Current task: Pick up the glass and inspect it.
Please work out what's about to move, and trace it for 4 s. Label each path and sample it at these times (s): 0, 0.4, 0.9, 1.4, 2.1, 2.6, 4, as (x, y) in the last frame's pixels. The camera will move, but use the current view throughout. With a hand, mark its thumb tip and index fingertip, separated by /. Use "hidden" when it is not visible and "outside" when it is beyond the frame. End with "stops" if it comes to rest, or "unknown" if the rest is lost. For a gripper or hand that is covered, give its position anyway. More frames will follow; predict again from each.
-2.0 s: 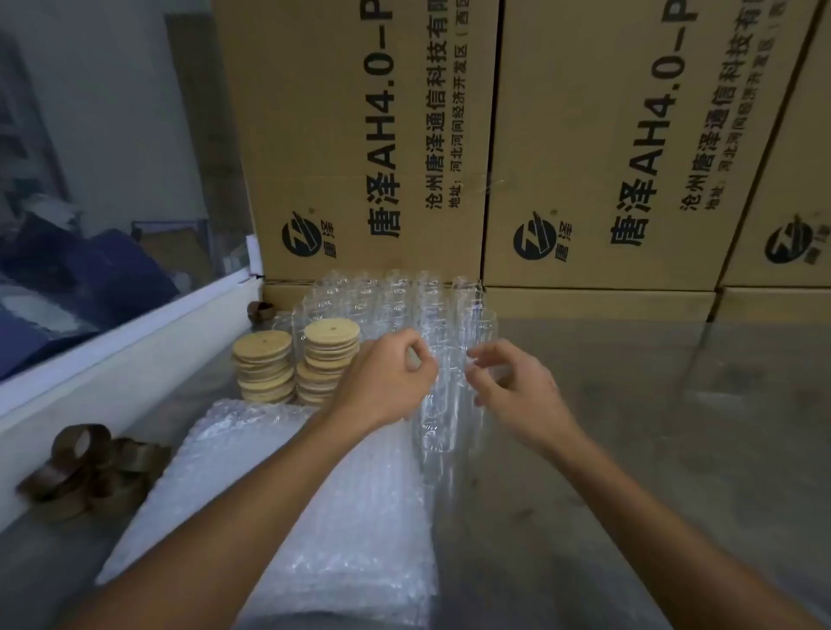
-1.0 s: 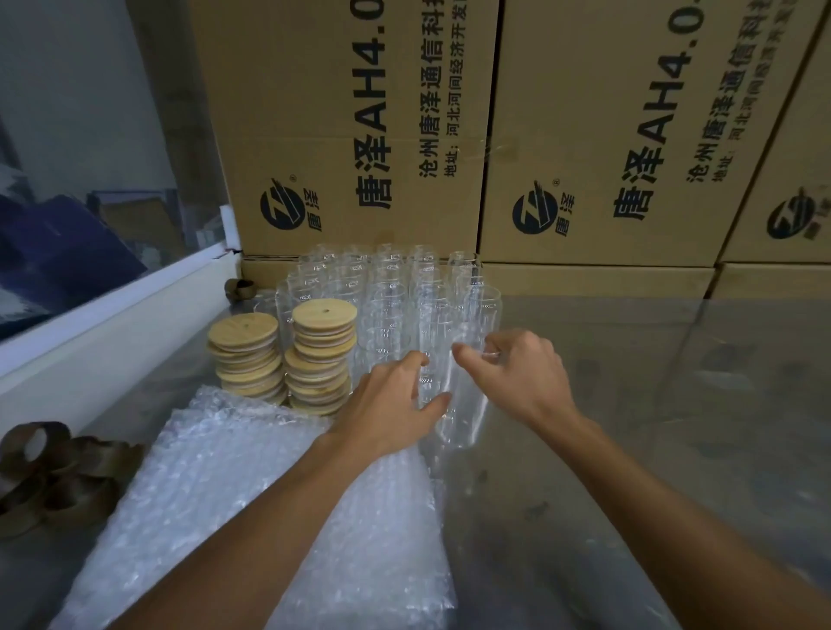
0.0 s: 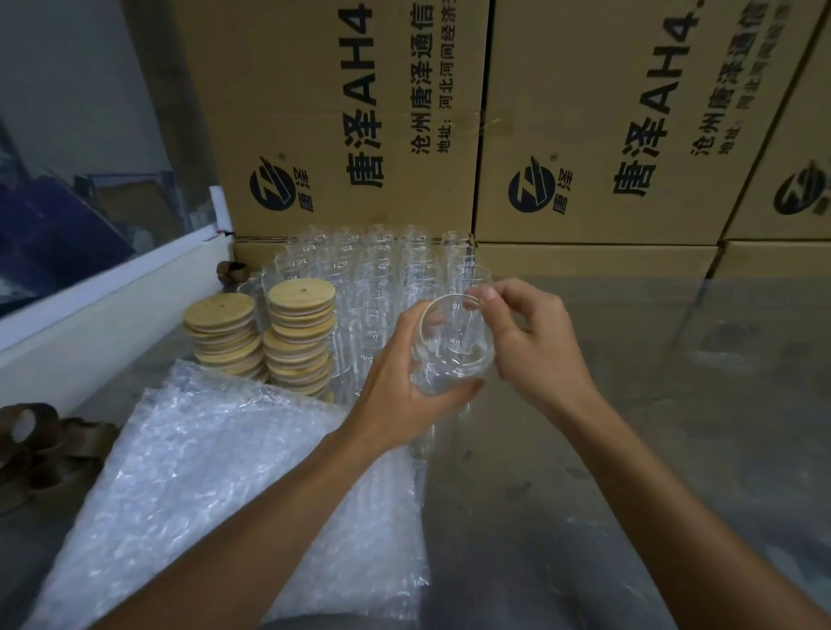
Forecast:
clear drinking glass: (452, 344) (437, 337) (445, 347) (435, 343) (428, 343) (435, 358) (464, 304)
left hand: (480, 379)/(441, 296) (473, 374)/(426, 294) (469, 382)/(432, 302) (471, 379)/(428, 296) (463, 375)/(422, 294) (457, 361)/(419, 297) (420, 322)/(419, 317)
right hand: (485, 287)/(465, 304) (437, 323)/(446, 274) (438, 300)/(459, 301) (480, 300)/(459, 301) (424, 317)/(448, 275) (451, 310)/(443, 270) (484, 275)/(463, 244)

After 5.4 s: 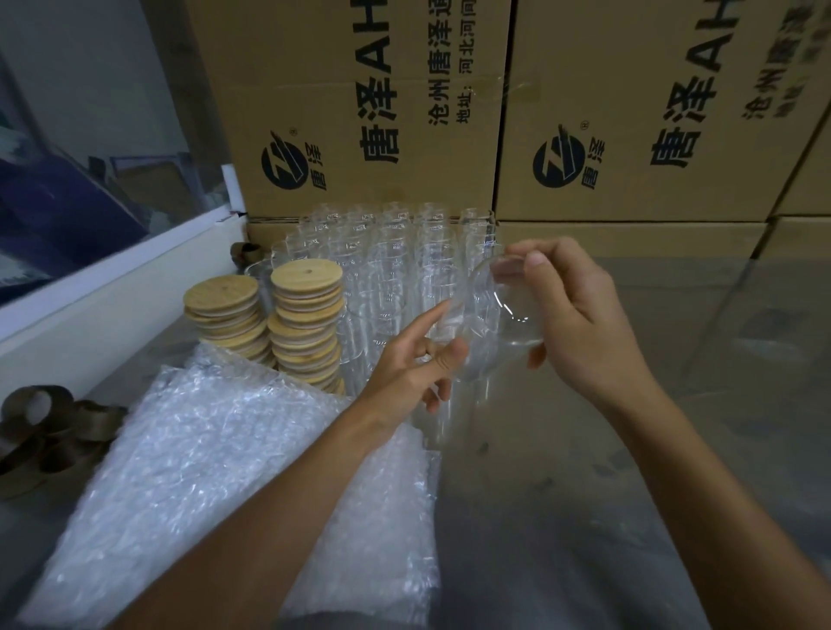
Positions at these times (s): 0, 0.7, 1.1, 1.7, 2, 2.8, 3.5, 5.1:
clear drinking glass: (491, 316) (485, 321) (476, 326) (463, 330) (468, 330) (474, 328) (482, 335) (462, 379)
left hand: (478, 340)/(456, 299) (455, 329)/(434, 297) (441, 313)/(454, 305) (464, 335)/(445, 286) (461, 333)/(443, 286) (447, 318)/(441, 283) (468, 325)/(460, 286) (489, 383)/(447, 313)
right hand: (531, 255)/(510, 255) (541, 272)/(510, 265) (517, 329)/(515, 313) (470, 320)/(499, 250) (477, 291)/(503, 231) (470, 279)/(494, 249) (507, 279)/(519, 246) (467, 342)/(479, 283)

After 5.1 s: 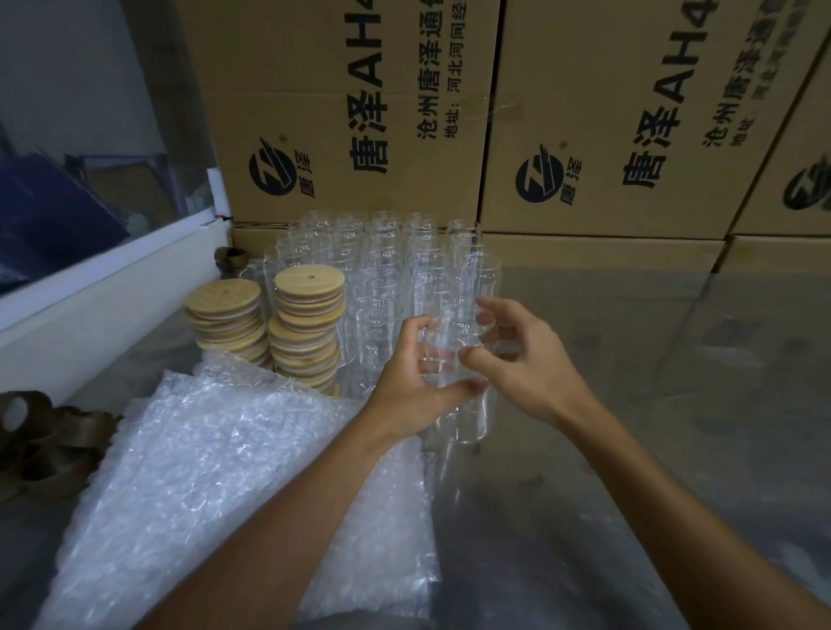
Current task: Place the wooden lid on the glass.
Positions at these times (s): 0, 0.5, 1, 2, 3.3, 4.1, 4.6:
clear drinking glass: (460, 381) (457, 397) (460, 398) (455, 388) (456, 386) (510, 375) (522, 363)
round wooden lid: (309, 279) (309, 279) (314, 266) (455, 332) (452, 331) (498, 321) (527, 314)
bubble wrap pouch: hidden hidden hidden hidden hidden (256, 426) (277, 424)
left hand: (485, 384)/(443, 319) (488, 396)/(440, 321) (462, 392)/(443, 364) (483, 389)/(452, 331) (469, 393)/(453, 339) (454, 290)/(447, 307) (434, 284)/(424, 309)
right hand: (466, 346)/(475, 290) (319, 275)/(328, 244) (284, 276)/(313, 258) (440, 332)/(435, 313) (430, 332)/(428, 309) (476, 336)/(496, 316) (397, 402)/(394, 393)

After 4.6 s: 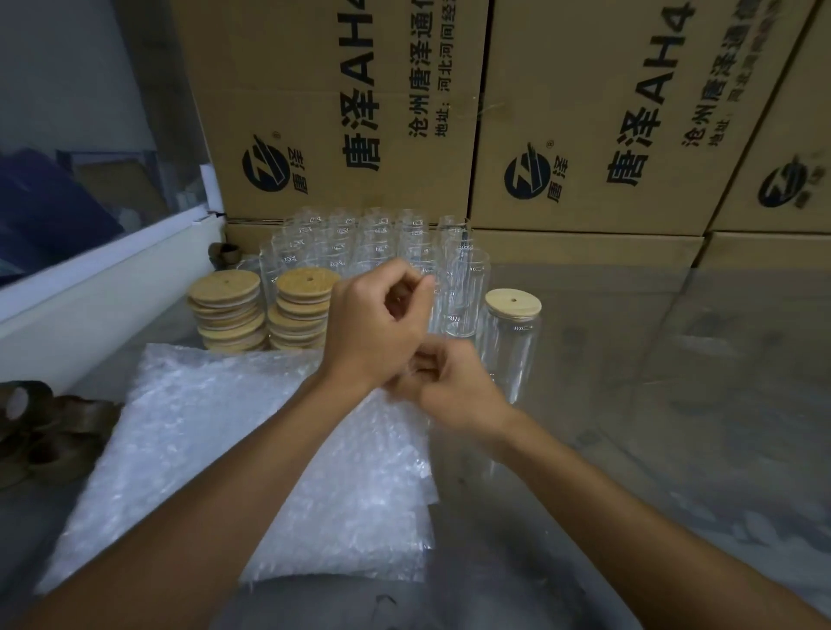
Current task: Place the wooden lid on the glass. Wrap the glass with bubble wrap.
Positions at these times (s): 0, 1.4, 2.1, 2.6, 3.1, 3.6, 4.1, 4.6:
clear drinking glass: (508, 352) (508, 352) (508, 352) (505, 346) (553, 310) (532, 325) (496, 349) (471, 362)
round wooden lid: (513, 304) (513, 304) (513, 304) (507, 300) (616, 297) (591, 294) (526, 307) (481, 313)
bubble wrap pouch: (279, 403) (403, 334) (409, 341) (416, 339) (421, 339) (429, 335) (455, 390) (459, 393)
left hand: (425, 273)/(417, 296) (460, 352)/(452, 342) (433, 350)/(438, 354) (422, 342)/(439, 346) (442, 345)/(442, 337) (427, 329)/(452, 338) (455, 374)/(446, 329) (444, 357)/(441, 317)
right hand: (392, 384)/(389, 376) (454, 367)/(455, 349) (488, 348)/(531, 330) (473, 373)/(511, 342) (542, 303)/(512, 323) (491, 339)/(508, 328) (468, 386)/(490, 343) (510, 351)/(510, 344)

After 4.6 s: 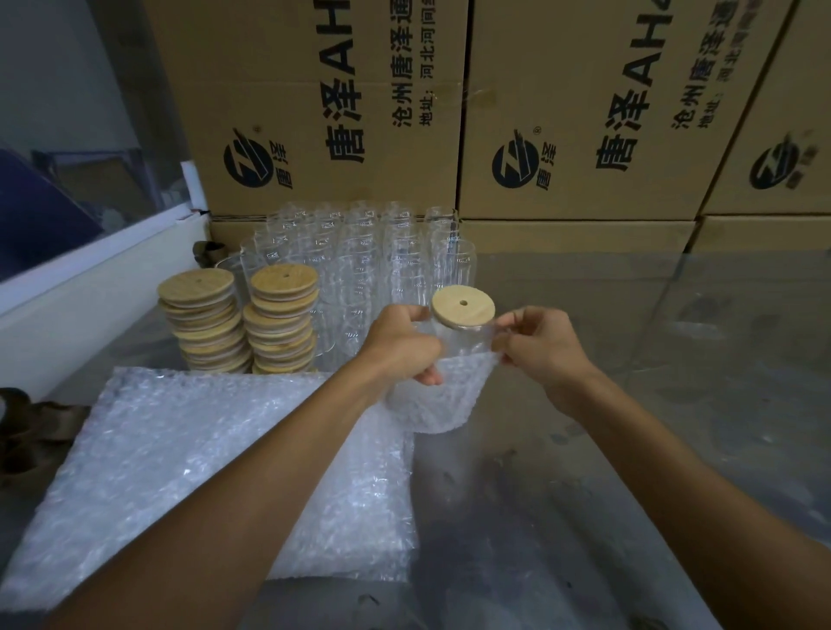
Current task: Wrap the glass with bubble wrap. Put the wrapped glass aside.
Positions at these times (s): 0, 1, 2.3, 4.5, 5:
clear drinking glass: (454, 356) (442, 358) (443, 363) (514, 255) (516, 245)
round wooden lid: (464, 305) (447, 313) (445, 317) (517, 212) (520, 212)
bubble wrap pouch: (441, 387) (441, 354) (443, 359) (517, 246) (518, 239)
left hand: (427, 351)/(425, 311) (430, 303)/(433, 286) (442, 300)/(443, 304) unknown
right hand: (495, 343)/(494, 336) (481, 281)/(494, 271) (420, 414)/(453, 333) (492, 269)/(527, 261) (499, 250)/(541, 234)

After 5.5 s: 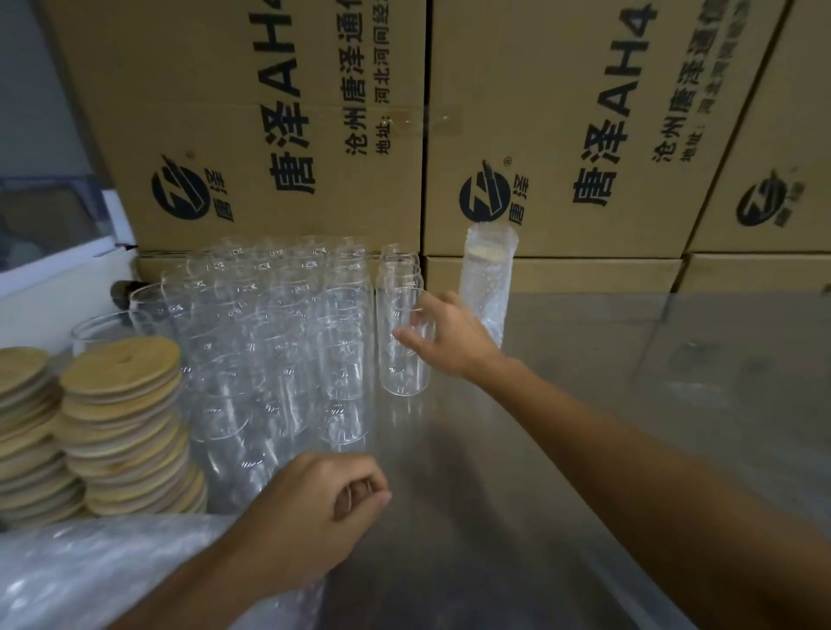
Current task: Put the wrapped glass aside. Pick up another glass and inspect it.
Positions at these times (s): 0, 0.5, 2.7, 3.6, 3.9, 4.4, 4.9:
clear drinking glass: (405, 342) (422, 360) (350, 491) (354, 488) (358, 490) (401, 513) (414, 503)
left hand: (388, 494)/(382, 499) (465, 486)/(439, 428) (385, 498)/(300, 463) (394, 512)/(311, 459) (426, 514)/(318, 449) (353, 501)/(342, 444) (323, 501)/(342, 441)
right hand: (396, 329)/(411, 321) (405, 355)/(428, 361) (294, 446)/(343, 439) (287, 460)/(345, 396) (334, 421)/(357, 369) (332, 480)/(379, 364) (397, 409)/(382, 448)

